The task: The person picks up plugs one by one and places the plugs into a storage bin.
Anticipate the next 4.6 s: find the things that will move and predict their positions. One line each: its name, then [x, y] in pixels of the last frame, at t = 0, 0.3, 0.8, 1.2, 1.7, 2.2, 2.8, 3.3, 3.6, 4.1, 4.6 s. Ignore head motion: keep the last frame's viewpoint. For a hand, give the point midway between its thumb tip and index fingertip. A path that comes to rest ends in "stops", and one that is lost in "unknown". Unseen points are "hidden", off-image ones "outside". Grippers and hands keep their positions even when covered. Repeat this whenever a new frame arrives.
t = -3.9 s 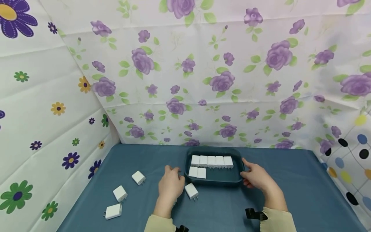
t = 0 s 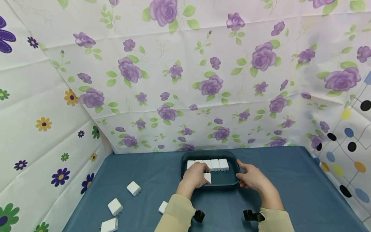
left hand: [207, 175] [207, 176] [207, 173] [201, 167] [176, 171] [169, 200] [170, 208] [171, 210] [169, 211] stops

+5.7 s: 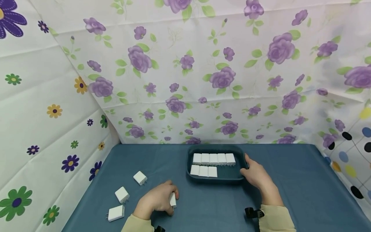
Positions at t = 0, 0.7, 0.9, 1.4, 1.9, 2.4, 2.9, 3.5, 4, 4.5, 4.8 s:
white plug: [173, 199] [173, 199] [173, 198] [174, 196] [178, 195] [202, 182] [216, 170] [223, 168] [222, 172] stops
left hand: [173, 204] [174, 201] [176, 200] [178, 198] [182, 195] [205, 182] [218, 169] [225, 169] [224, 174] stops

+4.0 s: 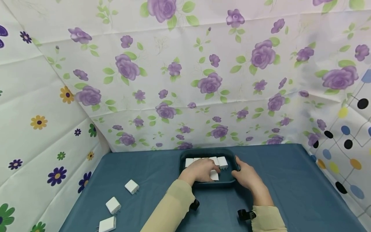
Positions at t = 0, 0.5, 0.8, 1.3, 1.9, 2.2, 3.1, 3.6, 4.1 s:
left hand: [216, 177] [215, 176] [214, 175] [213, 174] [210, 175] [210, 175] [180, 160] [137, 176] [135, 184]

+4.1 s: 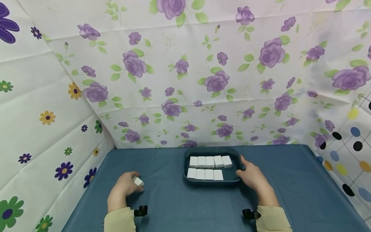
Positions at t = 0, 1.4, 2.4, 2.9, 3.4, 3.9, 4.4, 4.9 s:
white plug: [139, 182] [139, 179] [143, 173] [161, 168] [166, 170] [175, 167] [205, 166] [227, 170]
left hand: [140, 181] [139, 176] [144, 169] [161, 165] [166, 166] [176, 163] [206, 164] [226, 168]

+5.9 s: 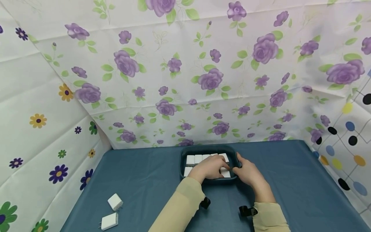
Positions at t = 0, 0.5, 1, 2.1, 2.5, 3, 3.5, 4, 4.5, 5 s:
white plug: [115, 202] [115, 202] [115, 202] [115, 202] [115, 201] [114, 201] [115, 201] [118, 196] [118, 195] [120, 194]
left hand: [225, 173] [223, 173] [219, 168] [123, 183] [125, 193] [121, 197] [122, 197] [124, 195] stops

